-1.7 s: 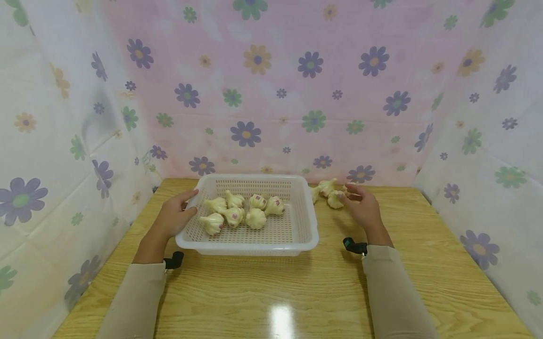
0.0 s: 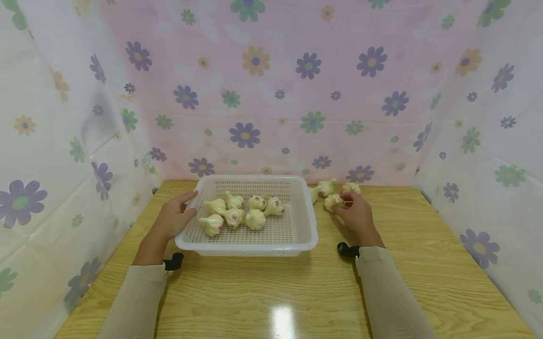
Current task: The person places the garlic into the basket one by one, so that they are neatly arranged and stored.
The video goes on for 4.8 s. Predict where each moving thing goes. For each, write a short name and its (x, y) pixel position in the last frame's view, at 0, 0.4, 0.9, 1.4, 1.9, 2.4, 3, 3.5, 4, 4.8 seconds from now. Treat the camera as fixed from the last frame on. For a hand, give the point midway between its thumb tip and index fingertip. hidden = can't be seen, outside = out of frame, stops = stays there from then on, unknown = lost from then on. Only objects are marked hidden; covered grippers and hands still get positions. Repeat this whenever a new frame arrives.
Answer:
garlic bulb: (333, 202) (334, 202) (336, 198) (336, 193) (336, 188) (333, 181) (316, 173) (300, 177) (285, 187) (273, 209)
right hand: (342, 202) (342, 199) (342, 194) (342, 190) (341, 184) (339, 176) (323, 169) (307, 175) (291, 186) (278, 209)

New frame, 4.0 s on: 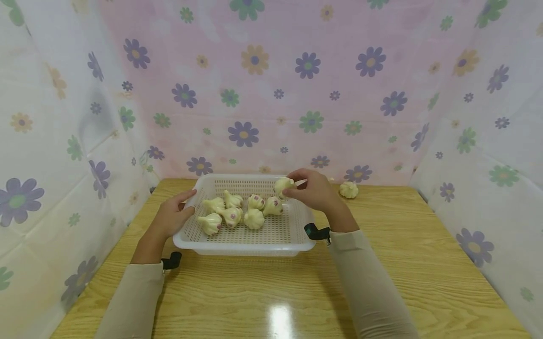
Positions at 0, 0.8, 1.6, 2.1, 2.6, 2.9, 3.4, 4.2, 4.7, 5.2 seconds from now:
garlic bulb: (284, 186) (272, 209) (276, 220) (278, 222) (276, 221) (276, 221) (275, 221) (270, 220) stops
right hand: (289, 186) (277, 208) (279, 216) (276, 215) (276, 214) (276, 215) (275, 213) (280, 203) (295, 193) (312, 185)

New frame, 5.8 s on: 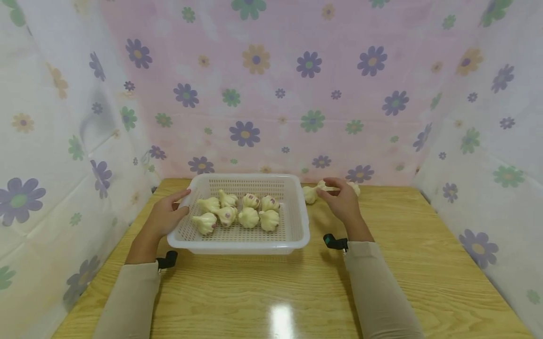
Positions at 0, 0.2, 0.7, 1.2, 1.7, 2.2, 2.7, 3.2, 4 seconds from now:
garlic bulb: (310, 195) (310, 195) (310, 195) (308, 191) (309, 194) (311, 199) (319, 203) (320, 203) (322, 199)
right hand: (326, 185) (326, 187) (321, 191) (318, 192) (317, 195) (322, 198) (331, 198) (331, 201) (331, 195)

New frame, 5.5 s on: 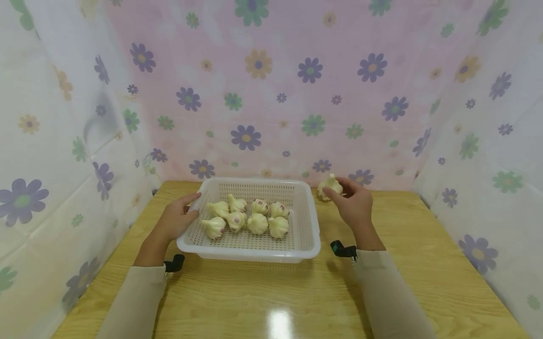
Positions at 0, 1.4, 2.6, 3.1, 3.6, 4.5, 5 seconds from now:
garlic bulb: (332, 187) (304, 172) (270, 184) (255, 198) (241, 214) (224, 229) (223, 233)
right hand: (335, 182) (305, 168) (269, 182) (255, 197) (241, 213) (228, 228) (227, 231)

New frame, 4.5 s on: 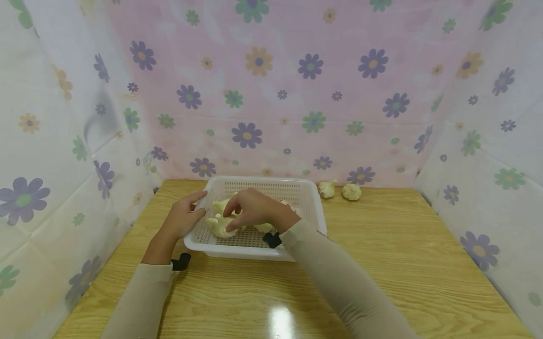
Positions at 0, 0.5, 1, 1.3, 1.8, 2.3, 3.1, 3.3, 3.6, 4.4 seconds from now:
garlic bulb: (225, 227) (224, 231) (226, 235) (229, 239) (229, 239) (227, 239) stops
right hand: (229, 225) (228, 228) (228, 234) (231, 236) (236, 242) (236, 241) (231, 240) (229, 239) (231, 240) (233, 226)

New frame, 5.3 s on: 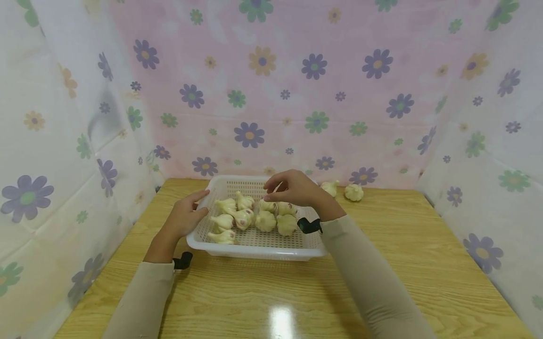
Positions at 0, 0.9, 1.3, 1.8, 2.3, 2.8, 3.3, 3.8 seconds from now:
right hand: (269, 195) (322, 185) (343, 183) (359, 182) (360, 189) (359, 190) (361, 190) (366, 189)

